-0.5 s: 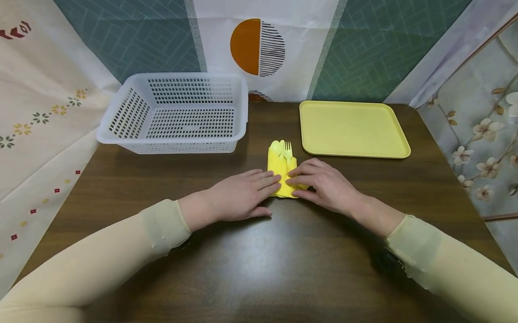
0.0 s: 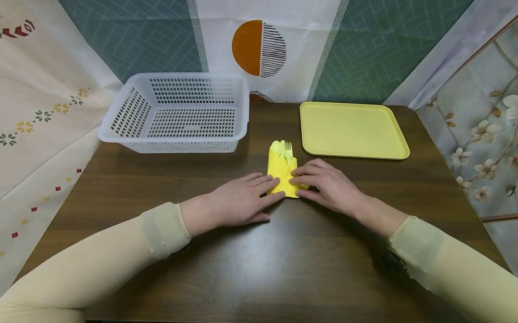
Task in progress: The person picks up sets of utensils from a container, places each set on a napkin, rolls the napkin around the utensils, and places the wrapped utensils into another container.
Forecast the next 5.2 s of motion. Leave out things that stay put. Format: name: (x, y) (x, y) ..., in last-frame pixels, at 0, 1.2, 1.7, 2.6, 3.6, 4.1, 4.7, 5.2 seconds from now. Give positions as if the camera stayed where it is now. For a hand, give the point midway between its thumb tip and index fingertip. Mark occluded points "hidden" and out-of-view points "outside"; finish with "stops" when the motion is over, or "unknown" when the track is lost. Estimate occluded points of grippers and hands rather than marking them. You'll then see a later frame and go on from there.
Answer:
left hand: (274, 207) (275, 208) (278, 200) (268, 171) (271, 172) (275, 179) (280, 184) (283, 184)

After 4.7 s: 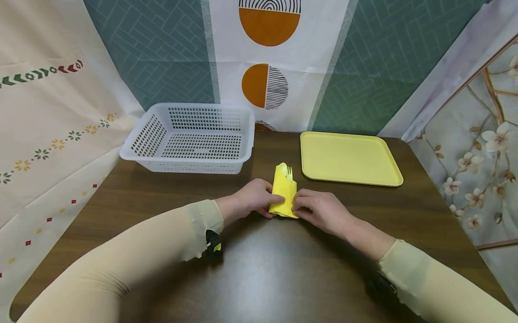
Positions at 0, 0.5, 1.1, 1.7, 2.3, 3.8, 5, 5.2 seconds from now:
yellow napkin-wrapped utensil bundle: (284, 191) (284, 191) (285, 191) (284, 191) (280, 182) (279, 168) stops
left hand: (279, 202) (282, 202) (282, 202) (280, 199) (283, 195) (283, 182) stops
right hand: (292, 216) (292, 216) (292, 216) (289, 216) (290, 205) (293, 184) (301, 179) (302, 177)

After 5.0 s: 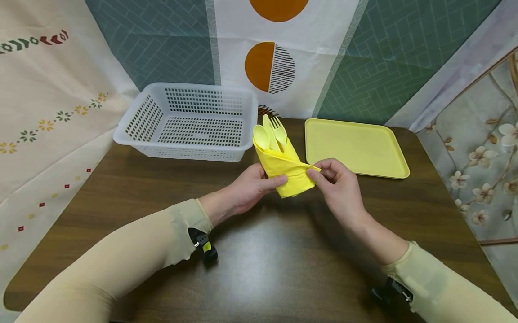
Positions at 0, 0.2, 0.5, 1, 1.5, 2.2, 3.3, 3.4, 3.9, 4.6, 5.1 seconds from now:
yellow napkin-wrapped utensil bundle: (282, 161) (282, 162) (281, 160) (278, 155) (278, 155) (278, 152) (274, 144) (270, 139) (257, 126) (225, 99) (227, 109)
left hand: (287, 174) (288, 174) (288, 172) (285, 167) (285, 169) (285, 165) (278, 158) (275, 153) (259, 140) (228, 112) (228, 121)
right hand: (308, 171) (308, 170) (310, 170) (297, 173) (294, 170) (297, 167) (297, 165) (299, 164) (300, 158) (296, 149) (296, 147)

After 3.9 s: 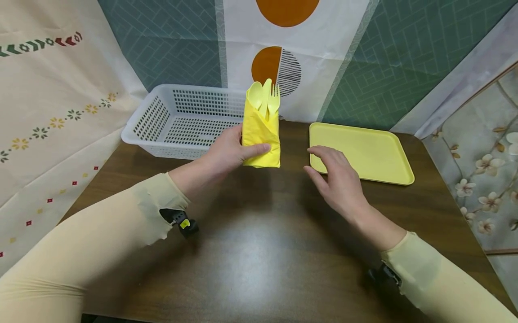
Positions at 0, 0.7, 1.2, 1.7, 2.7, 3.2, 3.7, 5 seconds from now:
yellow napkin-wrapped utensil bundle: (262, 128) (232, 101) (233, 111) (234, 122) (238, 129) (238, 130) stops
left hand: (265, 142) (234, 114) (234, 123) (232, 132) (231, 140) (232, 142) (232, 142) (232, 146)
right hand: (305, 161) (301, 152) (301, 150) (298, 150) (263, 149) (255, 153) unknown

